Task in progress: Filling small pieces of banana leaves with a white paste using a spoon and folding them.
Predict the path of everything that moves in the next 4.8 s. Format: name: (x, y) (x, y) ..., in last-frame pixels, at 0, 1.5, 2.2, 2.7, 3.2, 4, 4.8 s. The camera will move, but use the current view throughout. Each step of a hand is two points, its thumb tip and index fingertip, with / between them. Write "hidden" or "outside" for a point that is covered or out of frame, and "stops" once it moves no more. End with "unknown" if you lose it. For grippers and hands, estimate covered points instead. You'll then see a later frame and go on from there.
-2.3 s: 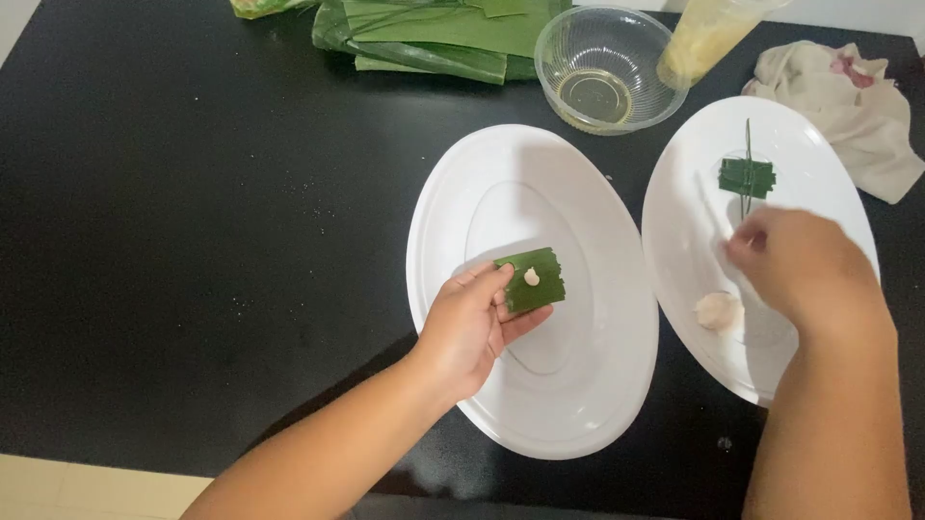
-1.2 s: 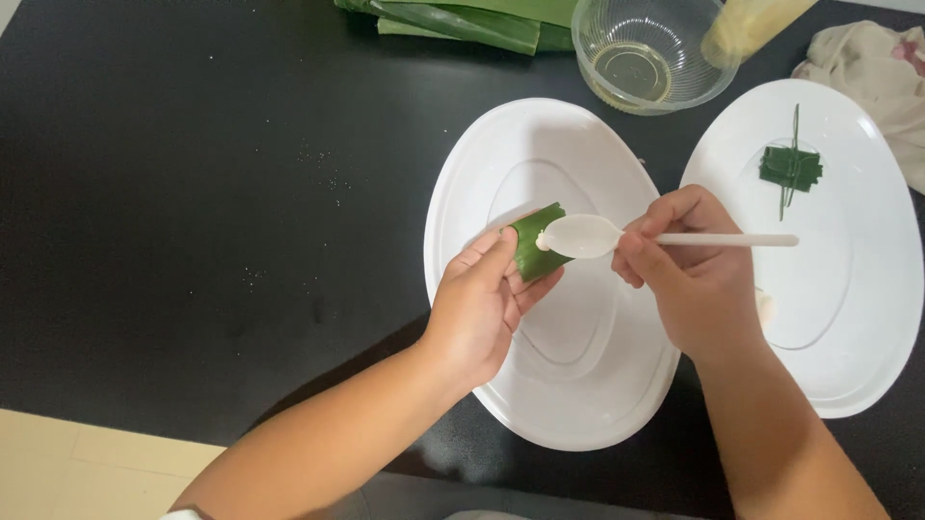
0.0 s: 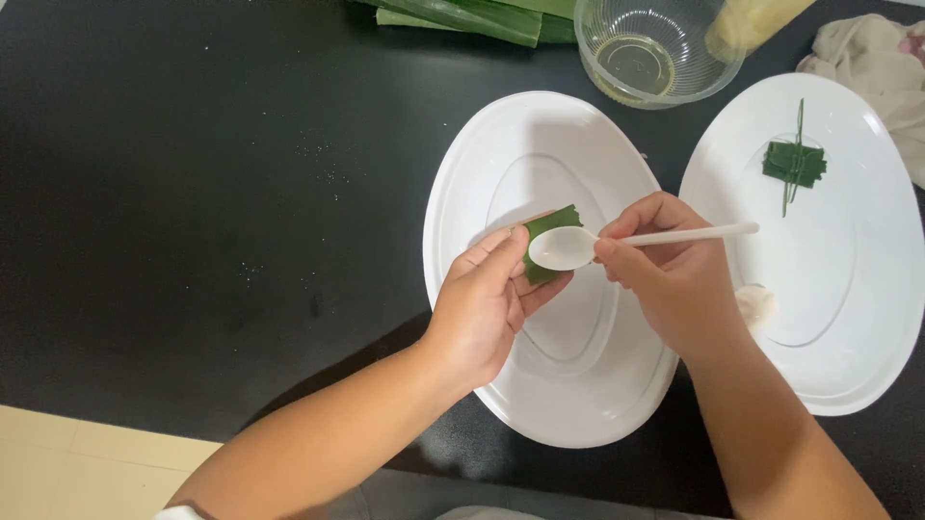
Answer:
small banana leaf piece with white paste: (551, 244) (549, 250) (550, 253) (549, 254) (559, 266) (540, 240) (514, 213)
white plastic spoon: (642, 240) (674, 208) (669, 224) (680, 227) (688, 218) (693, 217) (591, 316)
left hand: (522, 224)/(558, 214) (523, 231)/(560, 227) (530, 240)/(561, 222) (528, 240)/(560, 226) (540, 246)/(574, 234) (510, 229)/(542, 212) (491, 230)/(502, 185)
right hand: (595, 241)/(611, 243) (634, 223)/(691, 194) (634, 230)/(667, 220) (635, 230)/(670, 222) (649, 224)/(686, 214) (669, 205)/(663, 209) (559, 291)/(572, 294)

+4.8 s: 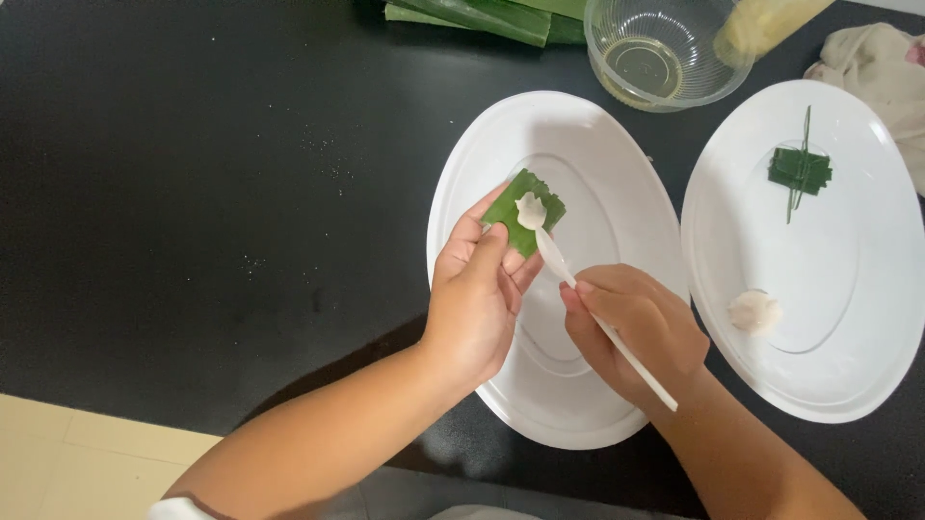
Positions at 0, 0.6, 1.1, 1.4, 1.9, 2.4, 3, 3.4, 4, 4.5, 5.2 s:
small banana leaf piece with white paste: (523, 212) (536, 218) (544, 222) (554, 224) (538, 230) (536, 233) (583, 279) (578, 272) (561, 256) (568, 264) (560, 250)
white plastic spoon: (600, 318) (588, 332) (565, 335) (557, 340) (604, 298) (651, 235) (690, 231) (682, 234) (670, 253) (684, 236) (717, 228)
left hand: (499, 229)/(511, 184) (515, 240)/(530, 190) (508, 227)/(538, 202) (518, 232)/(547, 203) (500, 235)/(525, 225) (502, 218)/(537, 204) (559, 261)/(602, 247) (551, 255)/(591, 242) (539, 247)/(573, 230) (540, 255)/(575, 236) (530, 245)/(568, 222)
right hand: (568, 292)/(581, 295) (556, 301)/(571, 300) (538, 327)/(553, 302) (533, 343)/(542, 304) (562, 295)/(563, 279) (653, 225)/(620, 236) (652, 238)/(682, 222) (628, 245)/(653, 235) (612, 253)/(632, 253) (624, 235)/(645, 238) (696, 215)/(675, 222)

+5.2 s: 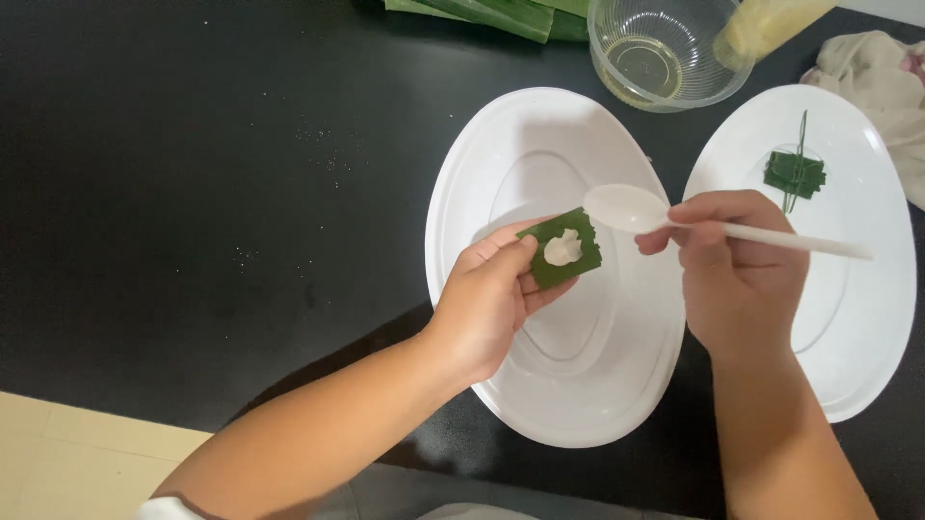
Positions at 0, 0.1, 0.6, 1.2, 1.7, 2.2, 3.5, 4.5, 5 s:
small banana leaf piece with white paste: (561, 247) (559, 244) (562, 248) (569, 263) (575, 268) (573, 266) (581, 277) (542, 233) (527, 222)
white plastic spoon: (720, 228) (720, 230) (700, 231) (684, 231) (686, 227) (695, 230) (688, 228) (660, 258) (644, 278)
left hand: (531, 241)/(569, 219) (528, 237)/(561, 216) (531, 237)/(569, 216) (540, 250)/(580, 231) (547, 255)/(585, 238) (544, 252)/(584, 235) (553, 261)/(595, 247) (513, 230)/(542, 198) (500, 222)/(526, 188)
right hand: (699, 214)/(677, 221) (706, 232)/(670, 228) (680, 217)/(645, 222) (665, 228)/(632, 237) (670, 227)/(635, 240) (695, 226)/(647, 238) (681, 224)/(645, 240) (650, 243)/(630, 240) (631, 255)/(613, 250)

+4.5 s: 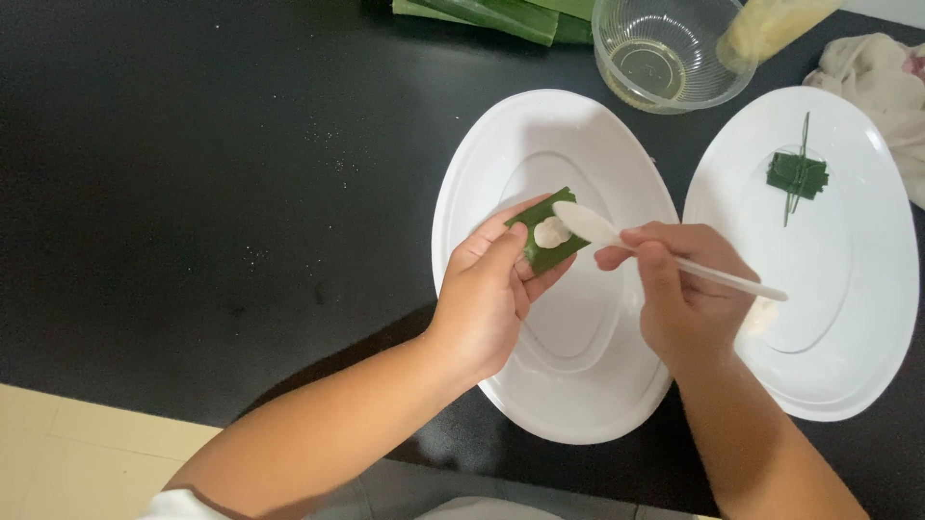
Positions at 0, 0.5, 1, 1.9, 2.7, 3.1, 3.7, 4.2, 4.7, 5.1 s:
small banana leaf piece with white paste: (548, 231) (533, 221) (536, 221) (563, 251) (558, 250) (555, 247) (555, 245) (551, 240) (525, 209) (529, 209)
white plastic spoon: (663, 256) (648, 275) (670, 256) (673, 233) (691, 242) (673, 253) (696, 237) (711, 225) (602, 302) (601, 302)
left hand: (519, 228)/(548, 197) (507, 220)/(531, 187) (506, 221)/(535, 185) (534, 241)/(571, 220) (531, 241)/(567, 219) (529, 238)/(565, 215) (527, 238)/(563, 216) (523, 234)/(556, 209) (494, 213)/(518, 177) (499, 212)/(520, 176)
right hand: (654, 241)/(634, 238) (635, 253)/(617, 248) (655, 241)/(641, 233) (637, 235)/(660, 230) (647, 240)/(677, 240) (634, 245)/(660, 254) (653, 229)/(689, 235) (685, 212)/(686, 226) (573, 292)/(578, 277) (572, 288)/(581, 280)

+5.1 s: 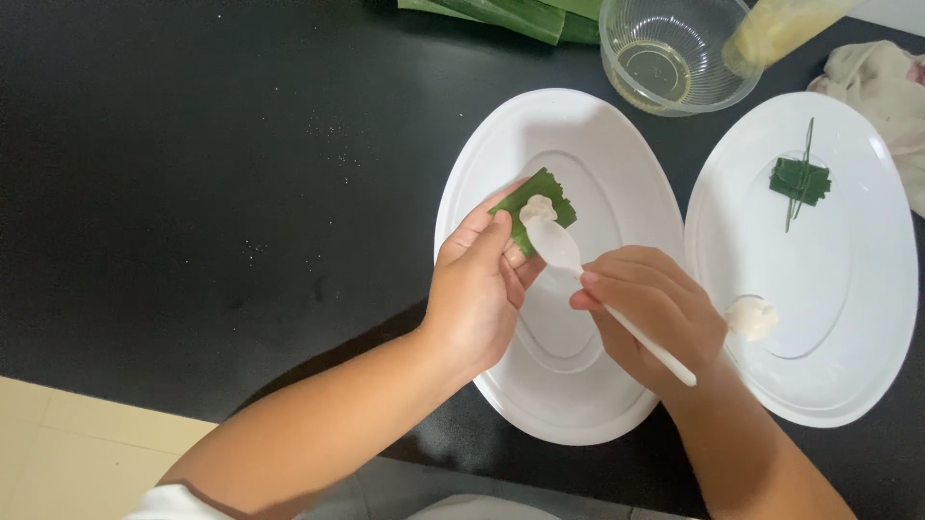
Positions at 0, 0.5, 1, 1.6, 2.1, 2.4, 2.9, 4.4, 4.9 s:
small banana leaf piece with white paste: (535, 209) (535, 211) (537, 216) (585, 260) (589, 265) (588, 266) (590, 274) (565, 242) (551, 231)
white plastic spoon: (607, 305) (608, 312) (612, 305) (712, 230) (704, 236) (701, 240) (701, 243) (712, 262) (660, 294)
left hand: (505, 211)/(526, 176) (506, 215)/(528, 179) (509, 215)/(536, 183) (557, 241)/(590, 217) (560, 245)/(599, 226) (560, 250)/(602, 230) (557, 257)/(603, 239) (538, 220)/(571, 203) (526, 214)/(556, 190)
right hand: (578, 291)/(588, 282) (580, 298)/(586, 287) (581, 290)/(590, 281) (716, 226)/(698, 225) (704, 236)/(684, 238) (693, 241)/(675, 242) (699, 243)/(679, 244) (704, 235)/(663, 243) (644, 263)/(611, 275)

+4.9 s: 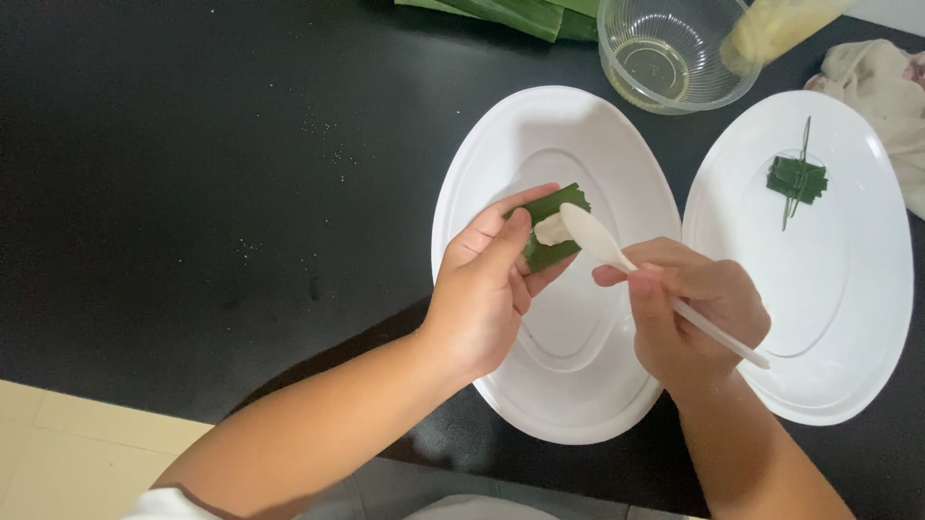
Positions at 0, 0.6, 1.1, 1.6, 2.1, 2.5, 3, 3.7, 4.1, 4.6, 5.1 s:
small banana leaf piece with white paste: (549, 228) (556, 232) (539, 217) (549, 228) (540, 222) (557, 249) (558, 247) (568, 251) (570, 255) (561, 237) (537, 216)
white plastic spoon: (659, 292) (671, 285) (672, 294) (670, 291) (680, 254) (682, 279) (683, 278) (690, 283) (694, 286) (668, 284) (601, 323)
left hand: (524, 211)/(554, 187) (527, 215)/(562, 191) (511, 204)/(540, 176) (523, 211)/(555, 188) (513, 208)/(544, 182) (534, 231)/(567, 210) (533, 231)/(568, 211) (542, 234)/(580, 215) (544, 236)/(583, 221) (529, 225)/(567, 200) (499, 211)/(527, 175)
right hand: (643, 261)/(610, 273) (662, 258)/(635, 253) (659, 256)/(629, 267) (658, 257)/(632, 267) (664, 247)/(671, 245) (653, 287)/(654, 291) (649, 286)/(659, 283) (659, 285)/(663, 289) (662, 293)/(671, 295) (638, 281)/(642, 288) (571, 317)/(576, 312)

